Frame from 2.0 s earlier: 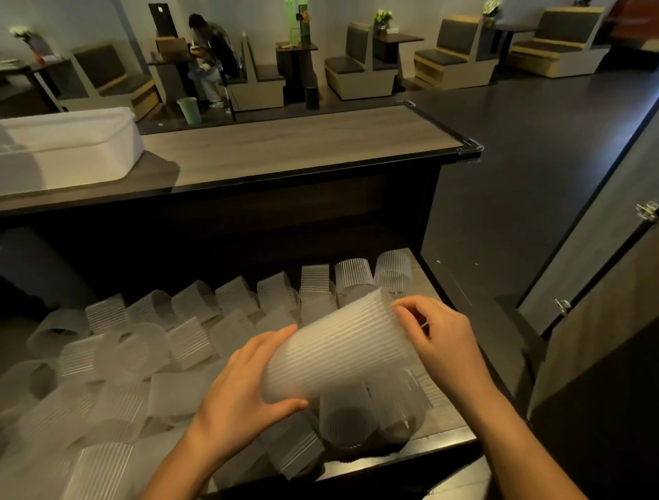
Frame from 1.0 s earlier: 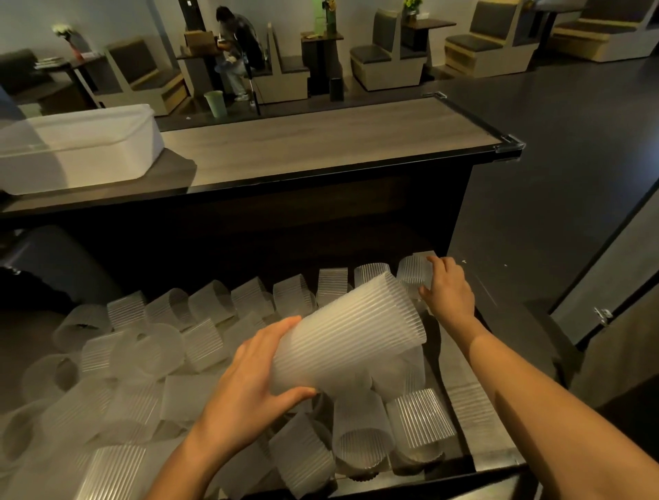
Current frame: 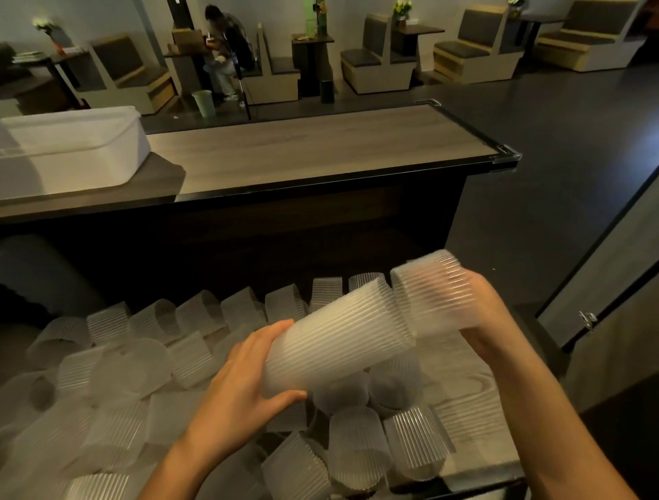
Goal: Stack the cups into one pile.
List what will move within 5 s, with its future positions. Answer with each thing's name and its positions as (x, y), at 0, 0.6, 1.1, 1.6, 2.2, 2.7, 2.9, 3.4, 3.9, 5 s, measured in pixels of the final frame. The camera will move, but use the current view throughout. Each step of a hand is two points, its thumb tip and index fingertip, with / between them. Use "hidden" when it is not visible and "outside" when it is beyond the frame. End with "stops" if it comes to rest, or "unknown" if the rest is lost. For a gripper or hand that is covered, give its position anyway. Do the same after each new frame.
tall stack of ribbed plastic cups: (338, 337) (332, 345) (321, 341) (326, 342) (325, 356) (332, 368) (332, 367) (333, 372) (327, 376) (338, 391)
clear ribbed plastic cup: hidden (404, 301) (406, 301) (425, 273) (404, 315) hidden hidden hidden hidden hidden
clear ribbed plastic cup: (417, 438) (417, 438) (417, 438) (417, 438) (417, 438) (417, 438) (417, 438) (418, 437) (449, 417) hidden
left hand: (308, 402)/(299, 325) (298, 408)/(287, 326) (285, 402)/(272, 328) (293, 399)/(275, 327) (291, 413)/(274, 342) (294, 432)/(279, 350) (291, 428)/(278, 354) (289, 435)/(276, 359) (284, 442)/(270, 362) (284, 456)/(281, 362)
right hand: (409, 280)/(410, 273) (410, 287)/(405, 275) (406, 317)/(402, 307) (457, 282)/(446, 272) (430, 354)/(411, 341) (427, 374)/(417, 358) (430, 399)/(433, 364) (434, 451)/(431, 408) (464, 407)/(469, 404) (447, 382)/(444, 363)

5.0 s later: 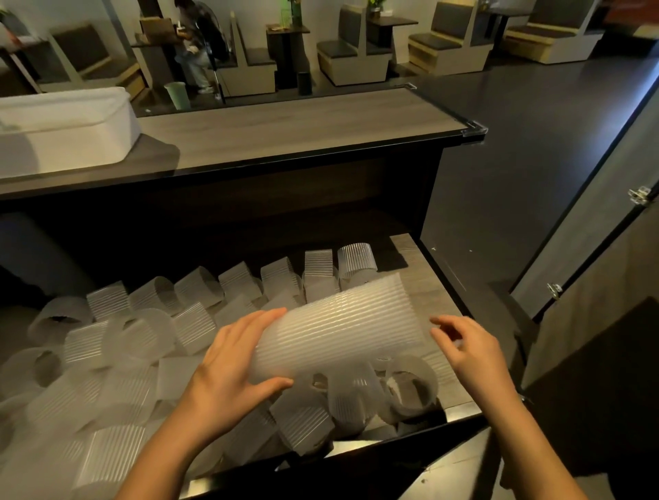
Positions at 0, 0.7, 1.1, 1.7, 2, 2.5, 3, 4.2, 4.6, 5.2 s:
tall stack of ribbed plastic cups: (337, 330) (327, 333) (330, 333) (345, 337) (341, 339) (326, 332) (310, 323) (333, 330) (321, 334) (317, 335)
clear ribbed plastic cup: (410, 387) (434, 360) (465, 305) hidden hidden hidden hidden hidden hidden hidden
clear ribbed plastic cup: hidden hidden hidden hidden hidden hidden (387, 340) (415, 301) hidden hidden
clear ribbed plastic cup: hidden hidden hidden hidden hidden hidden hidden (383, 362) (383, 362) (400, 351)
left hand: (292, 385)/(285, 308) (285, 386)/(274, 312) (289, 391)/(278, 311) (297, 396)/(289, 313) (296, 402)/(289, 316) (285, 399)/(273, 315) (282, 399)/(256, 314) (285, 394)/(273, 310) (278, 398)/(261, 313) (273, 402)/(257, 317)
right hand: (430, 324)/(426, 311) (447, 338)/(440, 330) (451, 287)/(444, 282) (410, 298)/(407, 289) (410, 296)/(401, 283) (424, 303)/(419, 283) (404, 318)/(405, 306) (407, 287)/(406, 281) (404, 316)/(410, 299) (417, 326)/(416, 326)

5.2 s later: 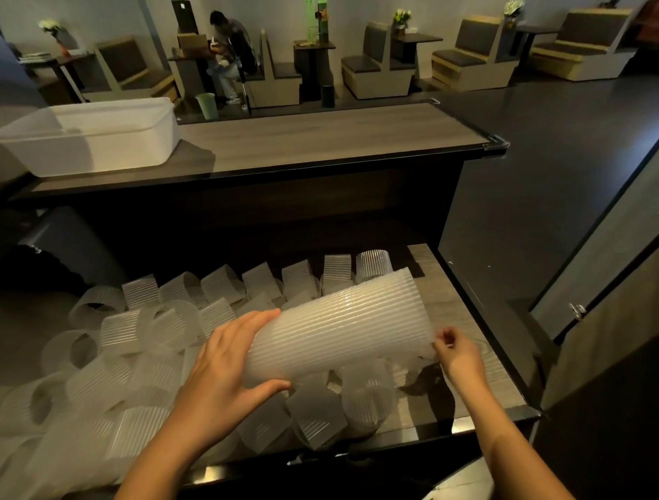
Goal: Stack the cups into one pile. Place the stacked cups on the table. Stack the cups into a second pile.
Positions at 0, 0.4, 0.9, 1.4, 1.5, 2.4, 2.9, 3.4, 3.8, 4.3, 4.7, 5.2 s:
tall stack of ribbed plastic cups: (338, 328) (339, 325) (335, 323) (349, 297) (361, 283) (225, 50) (196, 70) (189, 69) (189, 63) stops
clear ribbed plastic cup: (414, 356) (478, 272) (443, 292) hidden hidden hidden hidden hidden hidden hidden hidden hidden
left hand: (293, 390)/(281, 310) (295, 386)/(286, 306) (292, 384)/(281, 305) (299, 378)/(287, 293) (305, 362)/(293, 276) (225, 117)/(201, 85) (198, 115)/(178, 94) (193, 123)/(168, 89) (188, 134)/(167, 93) (229, 191)/(217, 146) (295, 256)/(283, 212) (315, 297)/(310, 257)
right hand: (432, 334)/(430, 333) (468, 277)/(467, 276) (431, 288)/(426, 278) (362, 336)/(366, 333) (334, 351)/(337, 334) (218, 101)/(258, 65) (195, 100)/(226, 75) (188, 111)/(227, 73) (222, 118)/(252, 85) (319, 181)/(334, 156) (370, 273)/(370, 254) (399, 287)/(404, 265)

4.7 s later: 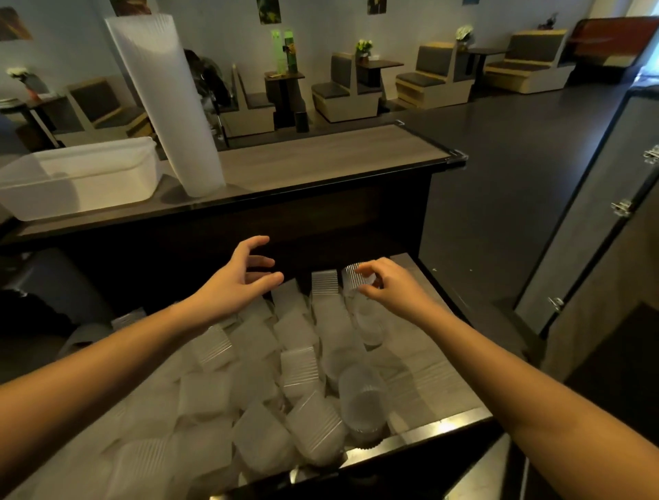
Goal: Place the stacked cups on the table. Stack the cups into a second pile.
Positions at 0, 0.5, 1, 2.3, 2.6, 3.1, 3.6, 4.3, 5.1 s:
short stack of ribbed plastic cups: (371, 320) (374, 311) (358, 280) (270, 343) (268, 341) (269, 326) (292, 340) (289, 350) (305, 347)
clear ribbed plastic cup: (358, 278) (358, 278) (358, 278) (357, 279) (356, 269) (313, 305) hidden hidden hidden
clear ribbed plastic cup: hidden hidden (372, 325) (372, 325) (372, 325) (372, 325) (372, 325) (372, 307) hidden
left hand: (284, 272)/(269, 233) (306, 310)/(298, 272) (305, 279)/(302, 263) (264, 311)/(278, 318) (260, 309)/(274, 316) (267, 292)/(288, 302) (278, 309)/(296, 322) (273, 321)/(291, 332) (287, 317)/(310, 328)
right hand: (356, 283)/(354, 265) (385, 294)/(387, 273) (369, 257)/(368, 254) (368, 293)/(370, 268) (368, 257)/(369, 254) (322, 286)/(323, 280) (347, 294)/(344, 290) (385, 300)/(383, 300) (319, 317)/(323, 312)

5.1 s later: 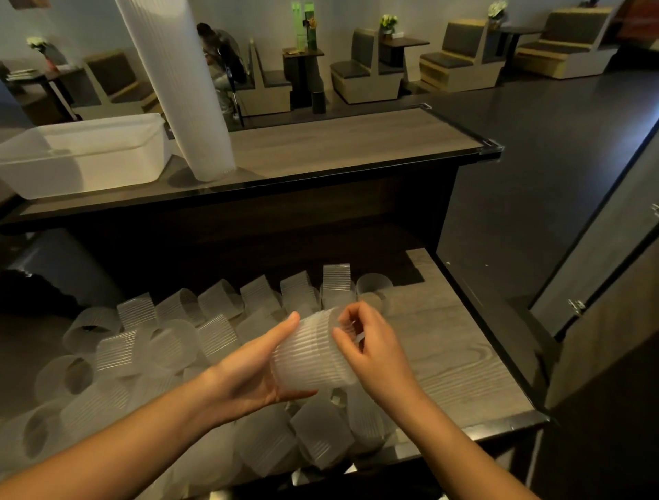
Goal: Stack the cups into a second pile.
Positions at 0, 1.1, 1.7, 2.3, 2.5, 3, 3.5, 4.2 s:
short stack of ribbed plastic cups: (314, 352) (311, 360) (326, 371) (316, 366) (314, 366) (310, 366) (319, 373) (289, 360)
clear ribbed plastic cup: (369, 418) (406, 349) (364, 369) hidden hidden hidden hidden hidden
clear ribbed plastic cup: hidden (370, 425) (370, 425) (376, 420) (394, 399) (370, 359) hidden hidden
left hand: (295, 322)/(320, 332) (293, 329)/(320, 341) (315, 339)/(334, 341) (298, 338)/(320, 346) (297, 340)/(317, 348) (303, 338)/(327, 346) (305, 341)/(325, 346) (273, 328)/(296, 341)
right hand: (331, 323)/(335, 317) (423, 351)/(427, 349) (348, 354)/(355, 344) (391, 410)/(396, 407) (406, 386)/(405, 386) (361, 352)/(361, 335) (341, 352)/(337, 337) (366, 332)/(371, 321)

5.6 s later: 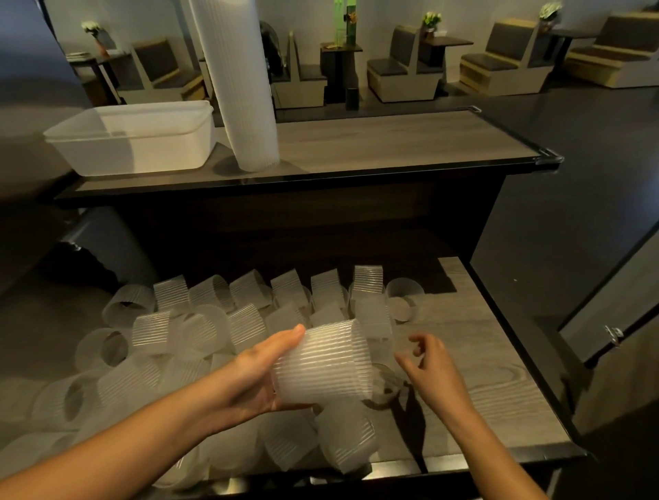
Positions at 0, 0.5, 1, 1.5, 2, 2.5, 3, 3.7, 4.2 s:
short stack of ribbed plastic cups: (323, 362) (323, 361) (333, 359) (318, 359) (304, 344) (304, 338) (298, 346) (301, 346) (295, 346)
clear ribbed plastic cup: (384, 382) (404, 331) (379, 352) hidden hidden hidden hidden hidden hidden
clear ribbed plastic cup: (373, 314) (373, 314) (373, 314) (373, 314) (376, 302) (353, 323) hidden hidden hidden
clear ribbed plastic cup: hidden hidden hidden hidden (369, 338) (369, 338) (369, 338) (384, 342) (356, 317)
left hand: (306, 329)/(324, 340) (306, 336)/(327, 339) (311, 335)/(332, 337) (293, 334)/(316, 337) (277, 321)/(299, 322) (280, 317)/(298, 320) (271, 326)/(290, 328) stops
right hand: (395, 349)/(407, 330) (422, 335)/(417, 331) (373, 338)/(367, 323) (391, 312)/(398, 292) (383, 311)/(377, 303) (365, 347)/(351, 343) (372, 335)/(362, 322) (402, 343)/(393, 331) (387, 339)/(379, 328)

